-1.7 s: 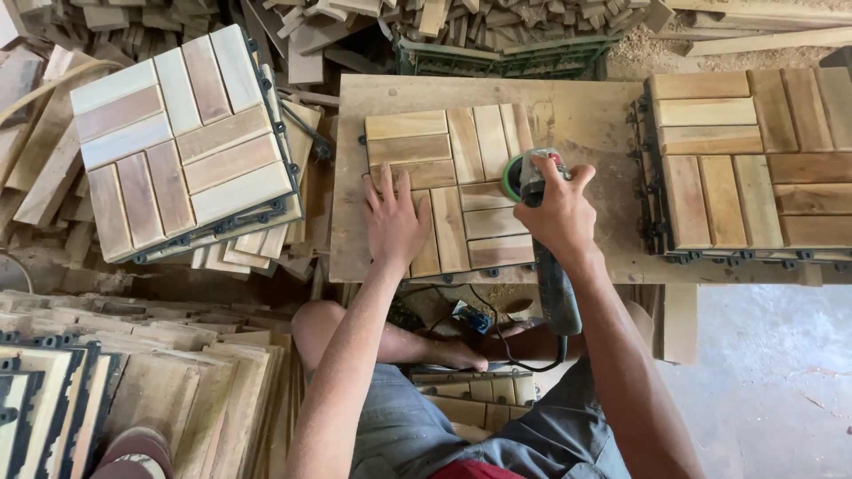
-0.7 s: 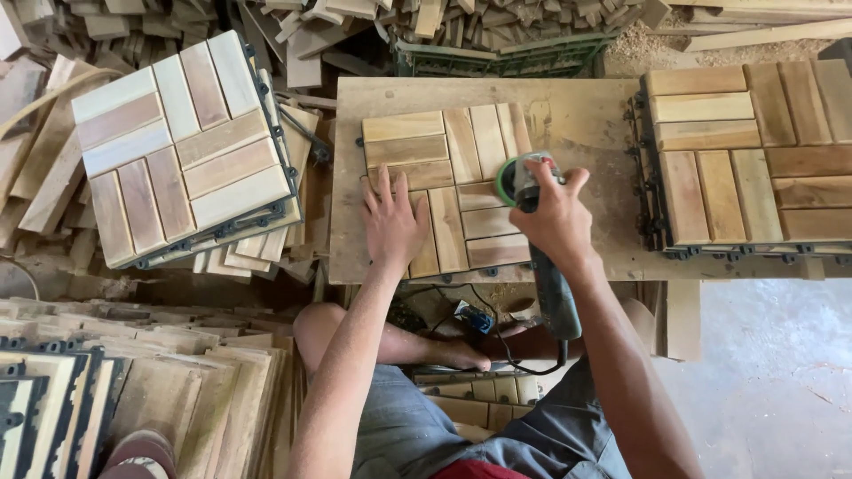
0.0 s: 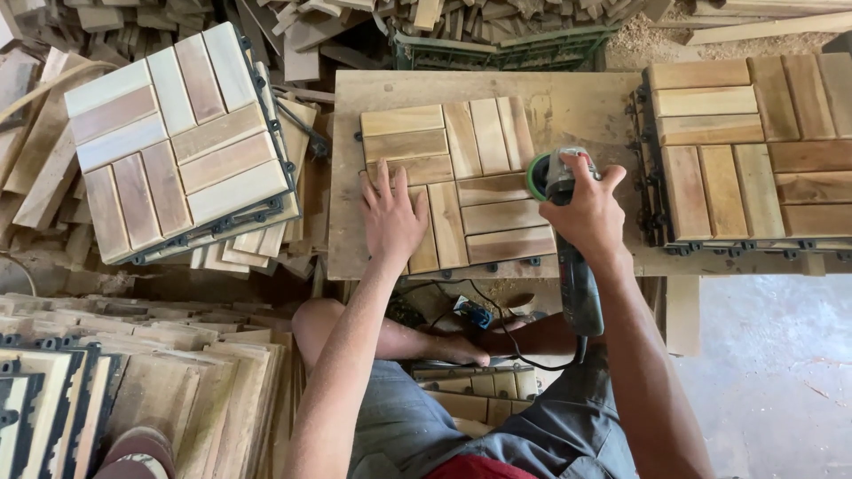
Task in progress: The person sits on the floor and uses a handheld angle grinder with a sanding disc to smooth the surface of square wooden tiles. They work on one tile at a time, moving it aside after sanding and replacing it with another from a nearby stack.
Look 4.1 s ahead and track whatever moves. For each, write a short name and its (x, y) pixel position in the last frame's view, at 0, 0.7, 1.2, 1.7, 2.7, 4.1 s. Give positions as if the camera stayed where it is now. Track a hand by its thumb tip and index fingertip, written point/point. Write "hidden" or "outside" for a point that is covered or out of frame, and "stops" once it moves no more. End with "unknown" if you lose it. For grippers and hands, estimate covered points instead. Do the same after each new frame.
dark teal angle grinder: (572, 245) (562, 253) (566, 252) (573, 256) (559, 265) (600, 269)
right hand: (547, 209)/(564, 162) (539, 221)/(551, 171) (543, 219)/(558, 170) (549, 224)/(567, 173) (523, 243)/(547, 179) (624, 241)/(562, 220)

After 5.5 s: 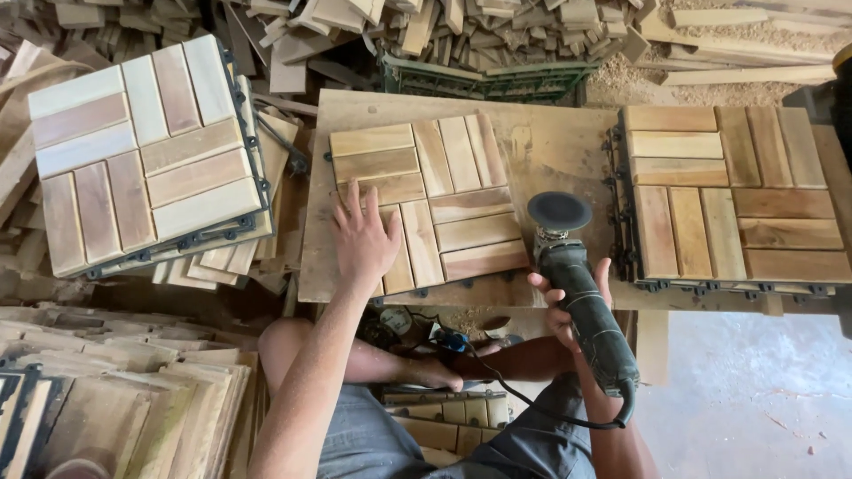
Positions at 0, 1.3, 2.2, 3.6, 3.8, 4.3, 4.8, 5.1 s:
dark teal angle grinder: (578, 293) (577, 261) (571, 218) (570, 209) stops
square slatted wooden tile: (426, 198) (426, 198) (426, 198) (426, 198) (426, 198) (430, 203) (419, 246) (418, 249)
left hand: (396, 218)/(373, 193) (398, 219)/(373, 194) (394, 221)/(371, 195) (399, 219)/(375, 192) (391, 217)/(374, 193) (412, 318)/(396, 278) (393, 275)/(367, 242) (393, 275)/(367, 242)
right hand: (611, 262)/(542, 263) (600, 236)/(539, 238) (552, 278)/(561, 286) (426, 218)/(458, 177) (390, 257)/(410, 213) (475, 259)/(508, 229) (439, 350)/(452, 331) (428, 309)/(435, 266)

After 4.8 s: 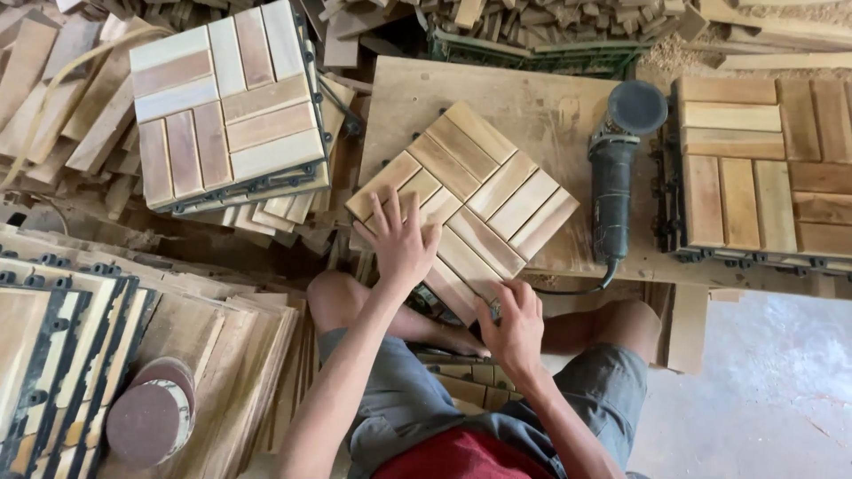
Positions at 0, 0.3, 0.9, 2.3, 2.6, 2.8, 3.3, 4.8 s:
square slatted wooden tile: (463, 204) (462, 206) (469, 201) (470, 201) (470, 201) (470, 201) (470, 201) (468, 226)
left hand: (436, 230)/(414, 197) (437, 229)/(415, 197) (439, 219)/(422, 183) (497, 286)/(478, 248) (510, 261)/(489, 217) (504, 240)/(487, 197) (503, 237)/(487, 195) (422, 280)/(429, 238)
right hand: (476, 303)/(489, 286) (468, 261)/(478, 223) (500, 239)/(523, 204) (506, 245)/(524, 212) (506, 243)/(524, 212) (506, 244)/(525, 212) (507, 242)/(524, 212) (451, 259)/(456, 216)

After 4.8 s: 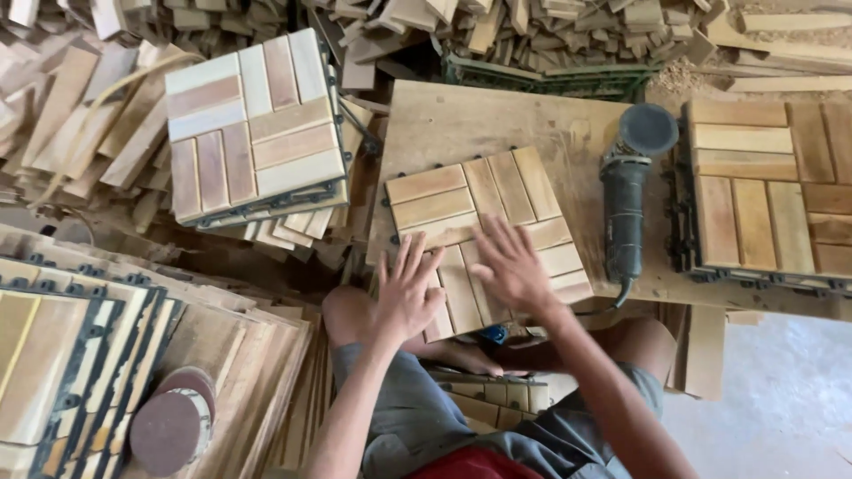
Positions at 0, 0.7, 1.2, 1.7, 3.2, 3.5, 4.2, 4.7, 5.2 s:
square slatted wooden tile: (482, 239) (488, 239) (462, 247) (463, 246) (465, 249) (460, 253) (429, 278) (220, 91) (194, 103)
left hand: (436, 292)/(443, 251) (424, 244)/(438, 204) (432, 194)/(417, 174) (433, 193)/(416, 179) (425, 206)/(407, 186) (414, 249)/(379, 221) (373, 293)/(358, 291) (115, 127)/(140, 142) (199, 150)/(156, 140)
right hand: (464, 271)/(469, 229) (525, 268)/(550, 236) (464, 295)/(465, 258) (468, 256)/(477, 214) (509, 312)/(527, 269) (528, 306)/(552, 275) unknown

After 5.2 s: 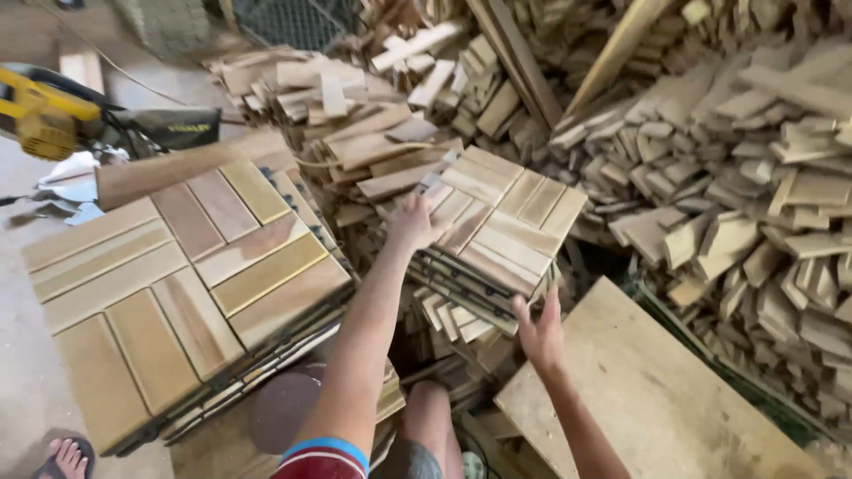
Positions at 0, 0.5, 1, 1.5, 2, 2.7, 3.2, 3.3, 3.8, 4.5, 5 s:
round maroon sanding disc: (282, 410) (282, 410) (282, 410) (282, 410) (282, 410) (282, 410) (282, 410) (282, 410) (264, 415) (270, 377) (370, 423)
left hand: (451, 227)/(426, 198) (459, 233)/(424, 214) (460, 237)/(418, 216) (447, 266)/(433, 238) (435, 274)/(426, 239) (403, 382)/(397, 350) (356, 367)/(360, 357) (330, 393)/(329, 379) (274, 431)/(272, 415) (230, 377)/(243, 387) (345, 397)/(344, 421)
right hand: (515, 302)/(546, 287) (523, 289)/(552, 276) (538, 290)/(558, 277) (570, 362)/(585, 343) outside/(630, 464) outside/(630, 467) outside/(627, 469) outside/(627, 471) outside/(626, 472) outside/(623, 469) outside

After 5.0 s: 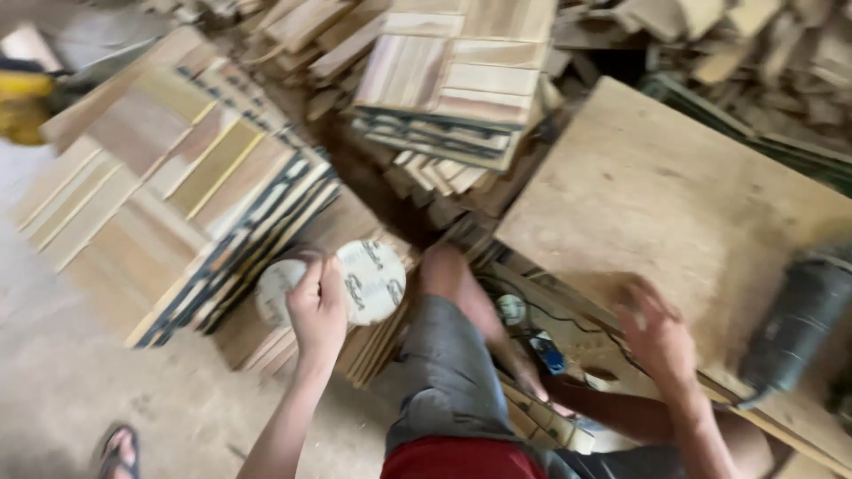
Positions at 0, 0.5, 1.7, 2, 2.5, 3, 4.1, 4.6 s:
dark teal angle grinder: (801, 313) (815, 290) (733, 315) (733, 315) (733, 315) (733, 315) (713, 319) (706, 320)
round maroon sanding disc: (366, 281) (473, 327) (794, 258) (783, 246) (781, 244) (778, 244) (746, 243) (741, 245)
left hand: (331, 263)/(339, 284) (461, 297)/(461, 301) (747, 250)/(734, 241) (763, 233)/(735, 235) (753, 226)/(728, 232) (750, 229)/(722, 234) (743, 241)/(730, 228) (736, 233)/(730, 226)
right hand: (617, 310)/(626, 284) (748, 306)/(834, 304) (815, 273)/(826, 263) (809, 254)/(816, 248) (815, 253)/(820, 249) (803, 257)/(813, 256) (745, 254)/(744, 258) (834, 204)/outside

